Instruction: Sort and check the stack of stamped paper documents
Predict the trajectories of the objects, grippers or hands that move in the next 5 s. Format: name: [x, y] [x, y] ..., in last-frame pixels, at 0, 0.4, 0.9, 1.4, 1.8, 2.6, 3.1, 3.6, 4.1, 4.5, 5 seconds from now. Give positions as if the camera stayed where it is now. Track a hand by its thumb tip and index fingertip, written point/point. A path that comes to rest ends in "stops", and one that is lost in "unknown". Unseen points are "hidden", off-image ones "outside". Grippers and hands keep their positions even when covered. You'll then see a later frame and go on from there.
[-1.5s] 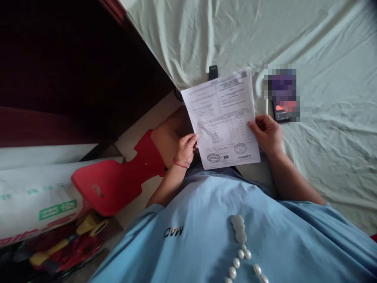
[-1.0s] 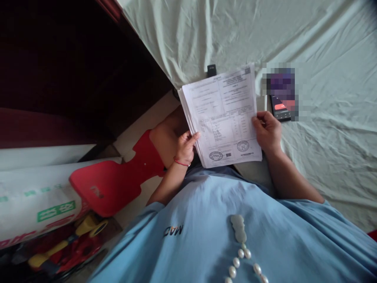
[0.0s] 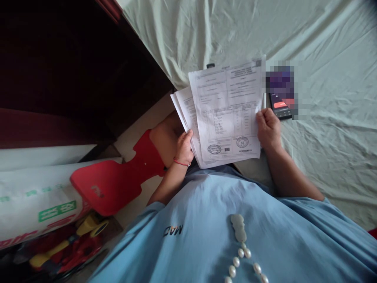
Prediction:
stack of stamped paper documents: [223, 116] [221, 115] [217, 118] [218, 122] [216, 122] [215, 122] [213, 122] [214, 123] [214, 123] [220, 124] [221, 125]
right hand: [256, 110]/[260, 121] [253, 111]/[256, 120] [251, 120]/[252, 124] [244, 123]/[247, 123] [240, 126]/[242, 125] [242, 126]/[243, 125] [238, 139]/[235, 139] [242, 138]/[238, 137] [241, 128]/[240, 127] [247, 123]/[244, 123] [246, 125]/[244, 117]

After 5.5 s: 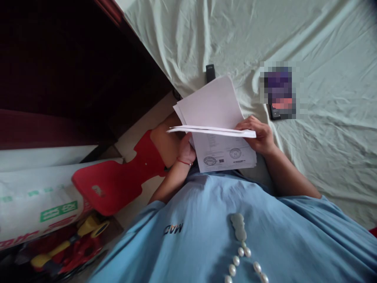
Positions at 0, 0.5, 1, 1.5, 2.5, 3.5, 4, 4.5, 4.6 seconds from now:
left hand: [194, 129]/[196, 132] [197, 133]/[195, 130] [197, 133]/[193, 128] [197, 133]/[194, 130] [197, 133]/[194, 130] [198, 133]/[194, 129] [197, 133]/[194, 129] [192, 130]/[189, 128] [192, 131]/[184, 128]
right hand: [240, 135]/[236, 132] [240, 132]/[238, 126] [241, 128]/[238, 121] [239, 131]/[237, 124] [237, 130]/[234, 125] [245, 124]/[244, 110] [245, 125]/[242, 126] [247, 130]/[245, 133] [247, 130]/[245, 134]

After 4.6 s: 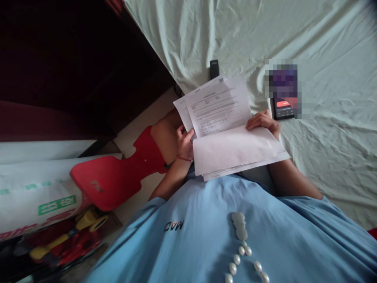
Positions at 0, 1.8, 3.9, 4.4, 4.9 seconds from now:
left hand: [193, 128]/[186, 126] [194, 126]/[193, 129] unknown
right hand: [251, 129]/[248, 133] [256, 124]/[252, 125] [254, 138]/[248, 133] [252, 138]/[248, 134] [250, 129]/[247, 127]

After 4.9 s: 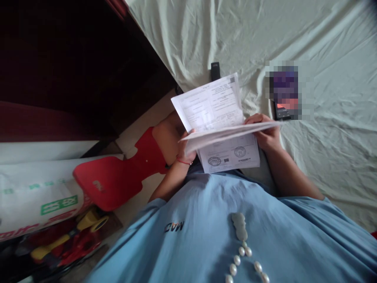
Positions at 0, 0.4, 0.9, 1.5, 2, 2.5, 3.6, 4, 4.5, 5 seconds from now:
stack of stamped paper documents: [222, 126] [223, 124] [225, 126] [225, 126] [225, 129] [228, 132] [228, 129] [227, 128] [229, 129] [229, 130]
left hand: [196, 129]/[196, 130] [194, 128]/[196, 127] [194, 126]/[200, 124] [195, 126]/[204, 125] [192, 124]/[203, 125] [199, 131]/[198, 137] [201, 131]/[199, 137] [200, 133]/[198, 132] [202, 132]/[194, 134] [195, 128]/[199, 137]
right hand: [251, 129]/[247, 128] [256, 114]/[255, 111] [250, 117]/[252, 120] [251, 115]/[250, 122] [253, 115]/[254, 115] [253, 115]/[253, 112] [256, 120]/[254, 112] [255, 119]/[252, 112] [255, 119]/[253, 113] [256, 119]/[254, 115]

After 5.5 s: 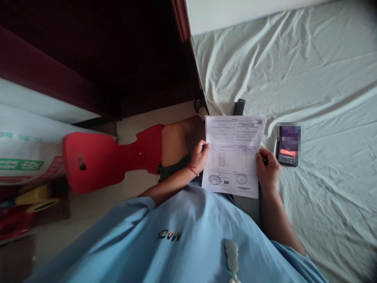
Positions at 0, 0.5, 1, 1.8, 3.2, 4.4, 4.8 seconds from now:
left hand: [212, 143]/[207, 148] [212, 142]/[206, 147] [212, 141]/[208, 147] [211, 140]/[207, 142] [214, 137]/[212, 133] [222, 146]/[222, 145] [219, 142]/[220, 145]

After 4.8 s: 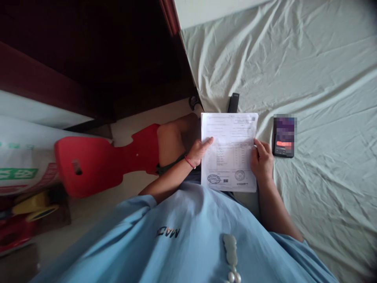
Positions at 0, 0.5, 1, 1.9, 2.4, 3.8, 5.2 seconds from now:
stack of stamped paper documents: [229, 152] [228, 150] [228, 151] [229, 154] [233, 156] [232, 144] [227, 138]
left hand: [215, 138]/[217, 141] [213, 138]/[216, 139] [212, 138]/[216, 138] [210, 132]/[216, 137] [215, 135]/[220, 143] [220, 149]/[219, 157] [207, 145]/[215, 144]
right hand: [254, 148]/[251, 140] [257, 147]/[255, 141] [253, 126]/[253, 116] [242, 116]/[238, 114] [218, 121]/[211, 114] [204, 104]/[202, 108] [250, 147]/[242, 149]

